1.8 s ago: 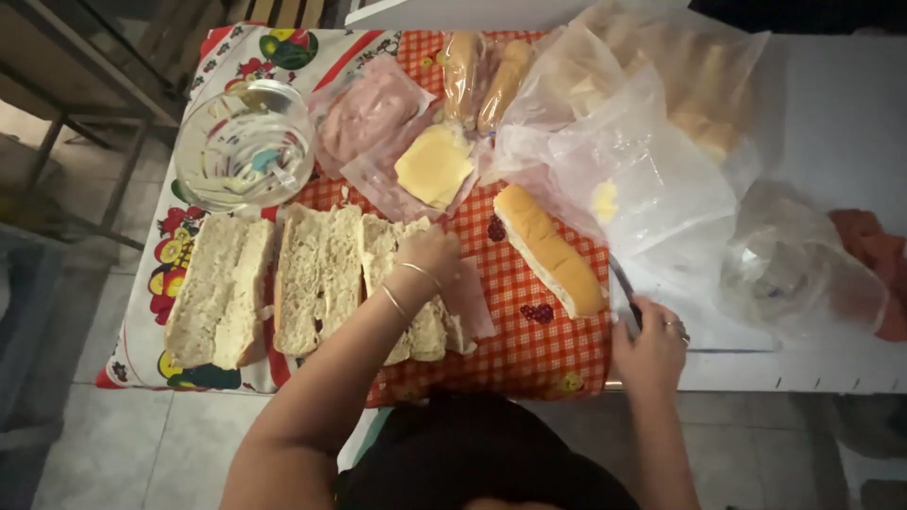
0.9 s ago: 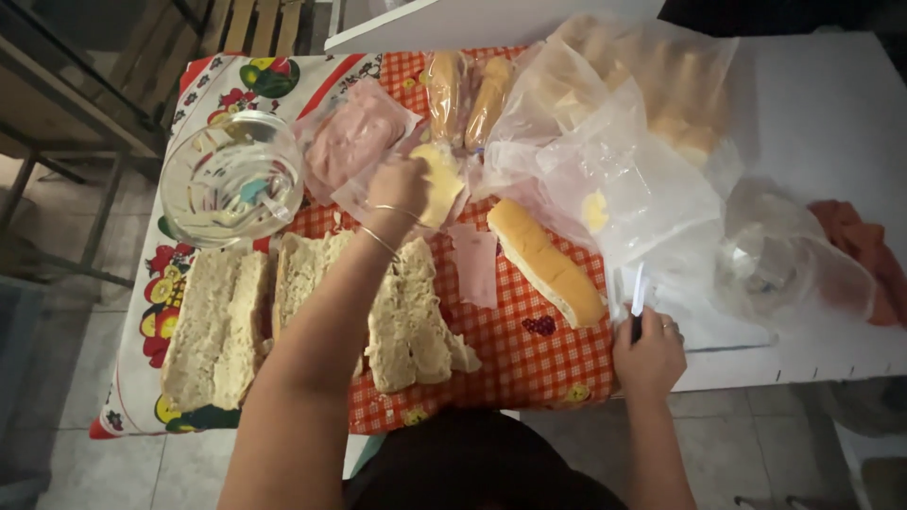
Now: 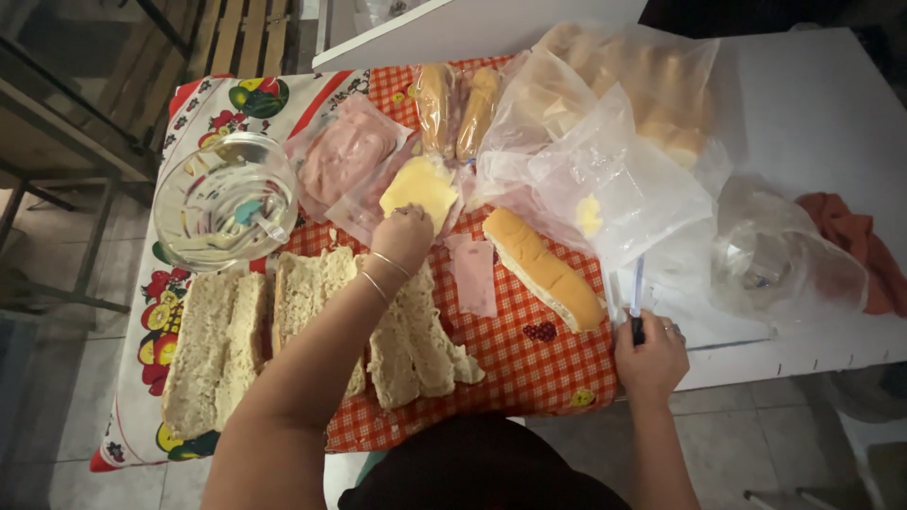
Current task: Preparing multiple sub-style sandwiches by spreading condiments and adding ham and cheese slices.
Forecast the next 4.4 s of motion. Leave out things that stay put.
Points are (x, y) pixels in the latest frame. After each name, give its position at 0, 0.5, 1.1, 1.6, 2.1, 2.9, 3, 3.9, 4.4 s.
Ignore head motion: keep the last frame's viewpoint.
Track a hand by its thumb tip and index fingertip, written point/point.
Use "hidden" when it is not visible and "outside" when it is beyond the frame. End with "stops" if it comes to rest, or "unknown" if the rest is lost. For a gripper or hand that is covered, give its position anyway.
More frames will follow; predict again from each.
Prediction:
black-handled knife: (636, 303) (638, 303) (649, 319) (591, 367) (531, 345) (595, 400) (593, 346) (560, 308) (414, 295)
yellow cheese slice: (418, 191) (427, 199) (445, 304) (509, 336) (510, 334) (515, 339) (519, 341) (521, 307) (439, 338)
half slice of cheese: hidden hidden hidden hidden hidden hidden hidden (520, 368) (486, 449)
left hand: (417, 218)/(419, 224) (398, 196)/(400, 199) (455, 279)/(478, 269) (491, 284)/(508, 287) (484, 314)/(508, 305) (469, 322)/(496, 303) (484, 324)/(482, 316) (503, 378)/(497, 361) (477, 442)/(466, 428)
right hand: (626, 317)/(633, 315) (623, 319)/(635, 315) (646, 337)/(642, 314) (606, 388)/(601, 368) (540, 365)/(537, 354) (625, 418)/(608, 399) (622, 390)/(610, 363) (546, 316)/(552, 301) (435, 301)/(432, 301)

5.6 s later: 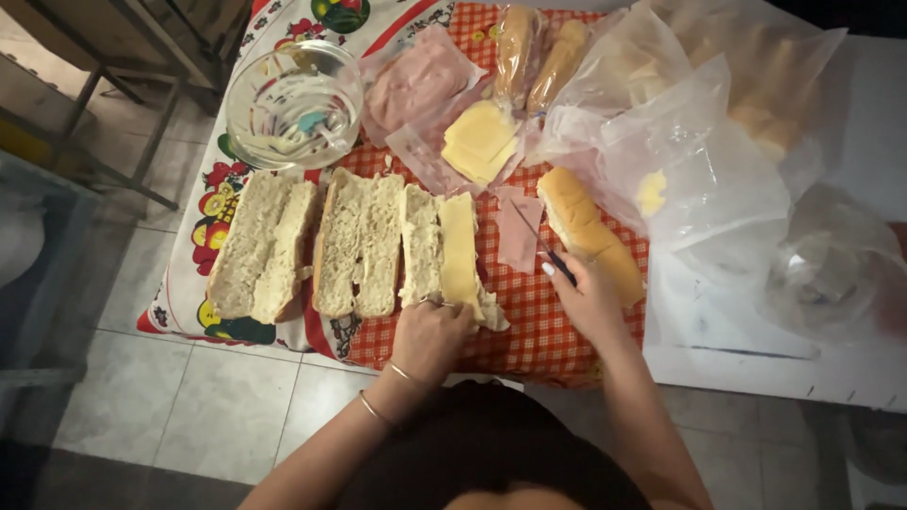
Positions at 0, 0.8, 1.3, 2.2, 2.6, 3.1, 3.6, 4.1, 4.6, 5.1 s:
black-handled knife: (543, 244) (502, 176) (505, 179) (527, 203) (460, 219) (447, 177) (558, 160) (631, 267) stops
half slice of cheese: (459, 280) (461, 291) (463, 295) (464, 296) (465, 304) stops
small piece of ham: (517, 235) (517, 235) (509, 240) (505, 242) (452, 275) (446, 236) (451, 215) (466, 222) stops
left hand: (464, 320)/(464, 321) (457, 328)/(448, 341) (455, 337)/(452, 335) (447, 328)/(445, 330) (458, 341)/(458, 338) (463, 325)/(463, 314) (480, 257)/(486, 260) (520, 211)/(522, 195) (471, 133)/(485, 137) (429, 77)/(441, 76)
right hand: (549, 274)/(544, 260) (528, 196)/(529, 197) (529, 197)/(530, 195) (535, 224)/(534, 212) (483, 249)/(476, 234) (458, 207)/(462, 198) (555, 182)/(560, 163) (625, 280)/(631, 270) (634, 293)/(640, 279) (627, 285)/(632, 275)

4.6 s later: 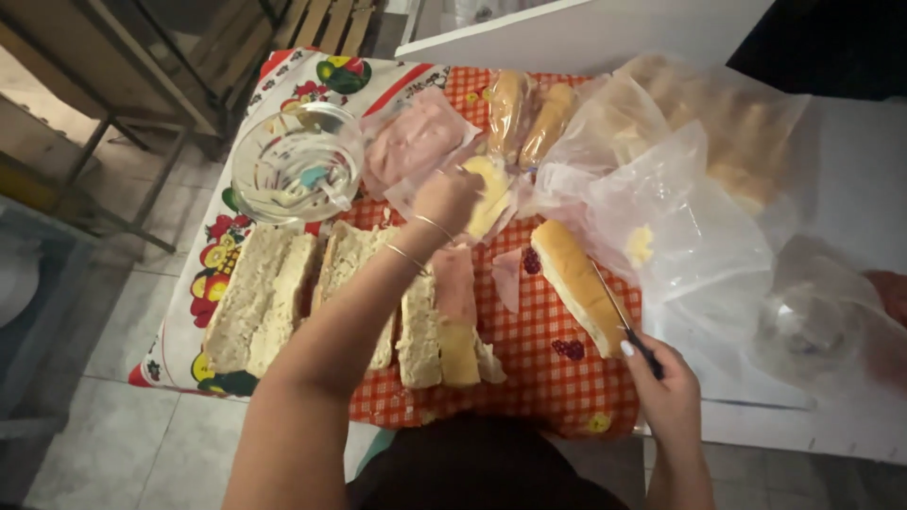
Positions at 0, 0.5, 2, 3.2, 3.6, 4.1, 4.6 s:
black-handled knife: (625, 324) (621, 309) (631, 327) (555, 343) (548, 343) (652, 434) (652, 403)
pink ham slice: hidden (438, 122) (430, 125) (531, 335) (530, 346) (540, 341) (542, 339)
left hand: (466, 190)/(479, 193) (425, 136)/(436, 135) (422, 91)/(422, 95) (494, 295)/(505, 277) (510, 314)/(532, 314) (509, 301)/(514, 293) (532, 299)/(533, 286)
right hand: (627, 348)/(632, 333) (620, 339)/(625, 328) (627, 348)/(631, 331) (577, 367)/(565, 349) (563, 351)/(548, 339) (675, 440)/(653, 426) (653, 419)/(646, 396)

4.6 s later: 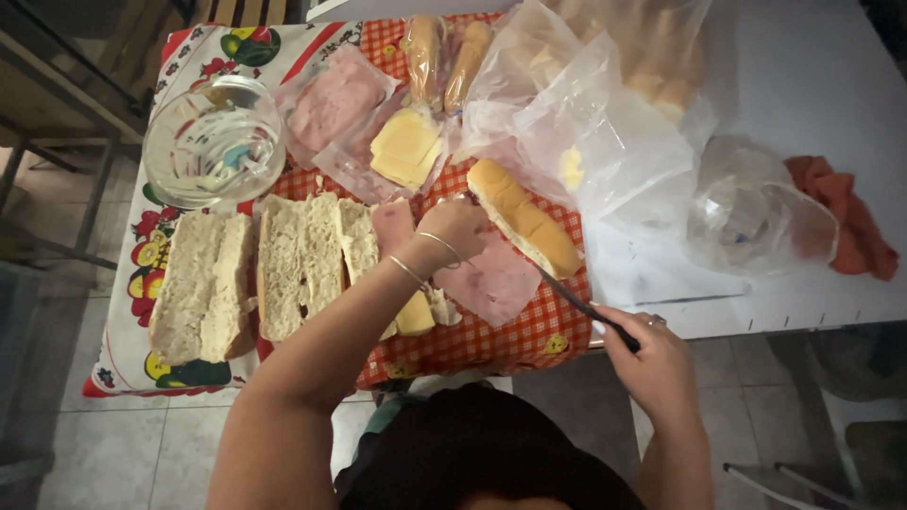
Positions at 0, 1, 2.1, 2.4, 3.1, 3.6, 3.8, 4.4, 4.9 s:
black-handled knife: (588, 310) (550, 294) (554, 289) (515, 269) (520, 283) (520, 283) (520, 283) (520, 283) (514, 272)
split sub roll: (385, 262) (385, 262) (385, 262) (381, 271) (397, 268) (400, 265) (398, 264) (410, 263) (406, 258)
pink ham slice: (490, 278) (453, 225) (393, 285) (412, 294) (412, 294) (412, 294) (412, 294) hidden hidden
left hand: (483, 245)/(482, 232) (454, 217)/(452, 191) (433, 335)/(435, 314) (353, 323)/(342, 301) (376, 288)/(371, 279) (394, 270)/(379, 271) (394, 267)/(368, 266) (432, 284)/(394, 253) (452, 290)/(417, 241)
right hand: (602, 331)/(594, 311) (561, 310)/(553, 294) (566, 303)/(557, 282) (534, 306)/(528, 283) (487, 323)/(476, 303) (452, 336)/(457, 294) (448, 331)/(452, 297) (461, 330)/(457, 303) (545, 302)/(539, 291)

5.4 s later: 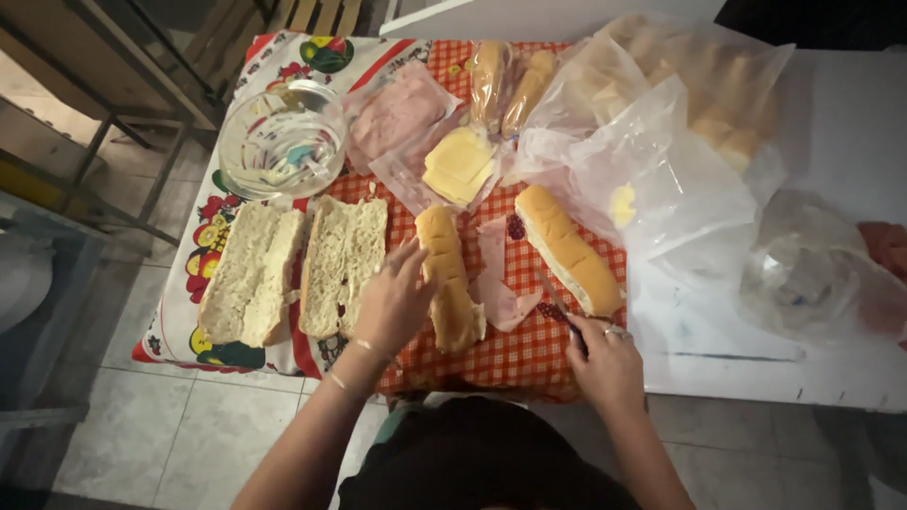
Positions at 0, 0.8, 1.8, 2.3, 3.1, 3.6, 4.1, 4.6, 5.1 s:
black-handled knife: (564, 315) (526, 281) (536, 275) (547, 265) (547, 267) (567, 260) (627, 298) (554, 320) (560, 321)
ham offcut: (506, 305) (501, 303) (409, 144) hidden hidden hidden hidden hidden hidden
yellow cheese slice: hidden hidden hidden (471, 170) (469, 168) (470, 176) (536, 307) (536, 313) (535, 315)
left hand: (438, 275)/(431, 251) (494, 271)/(492, 263) (429, 142)/(424, 134) (460, 185)/(461, 179) (452, 156)/(460, 159) (449, 155)/(455, 155) (528, 278)/(538, 270) (504, 301)/(529, 285) (508, 307)/(531, 293)
right hand: (573, 337)/(569, 317) (520, 318)/(531, 316) (525, 304)/(534, 297) (534, 297)/(539, 288) (532, 296)/(538, 287) (549, 280)/(549, 269) (612, 315)/(625, 306) (565, 333)/(561, 324) (566, 331)/(561, 323)

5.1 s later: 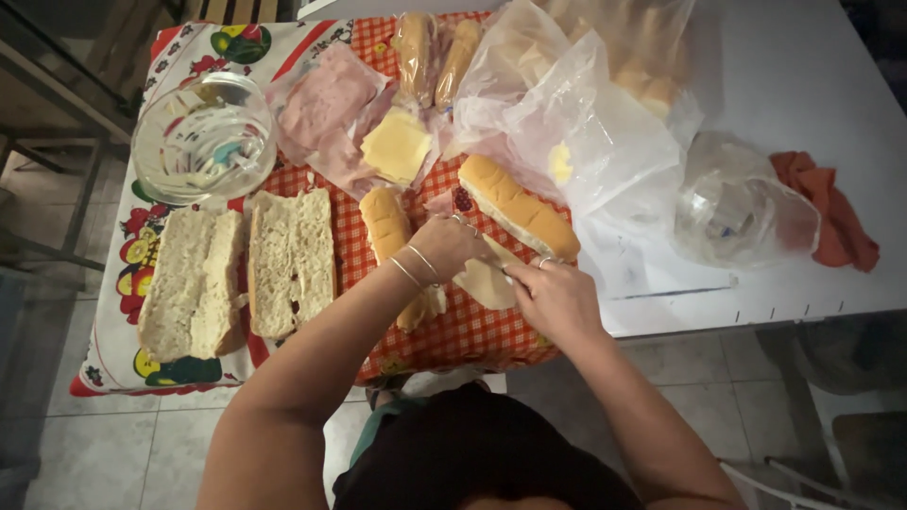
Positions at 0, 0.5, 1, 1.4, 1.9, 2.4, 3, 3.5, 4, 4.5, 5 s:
black-handled knife: (502, 269) (579, 320) (531, 269) (531, 266) (538, 258) (538, 250) (294, 275) (294, 239) (282, 230) (467, 201) (460, 201)
yellow cheese slice: (489, 278) (496, 275) (491, 285) (377, 217) (315, 204) (306, 215) stops
half slice of cheese: hidden hidden (500, 257) (495, 261) (495, 258) (480, 254) (257, 329) (270, 291) (280, 277) (274, 248) (274, 248)
left hand: (462, 275)/(482, 257) (466, 266)/(478, 253) (467, 278)/(466, 267) (356, 216)/(352, 201) (302, 215)/(305, 219) (338, 248)/(308, 251) (180, 321)/(168, 308) (328, 340)/(326, 320) (315, 328)/(317, 309) (331, 309)/(329, 288) (339, 247)/(358, 224)
right hand: (515, 283)/(509, 277) (598, 332)/(590, 327) (522, 284)/(534, 263) (530, 283)/(542, 271) (532, 281)/(542, 272) (520, 269)/(527, 259) (305, 301)/(296, 292) (308, 256)/(305, 249) (311, 261)/(308, 236) (473, 211)/(472, 200) (455, 212)/(458, 196)

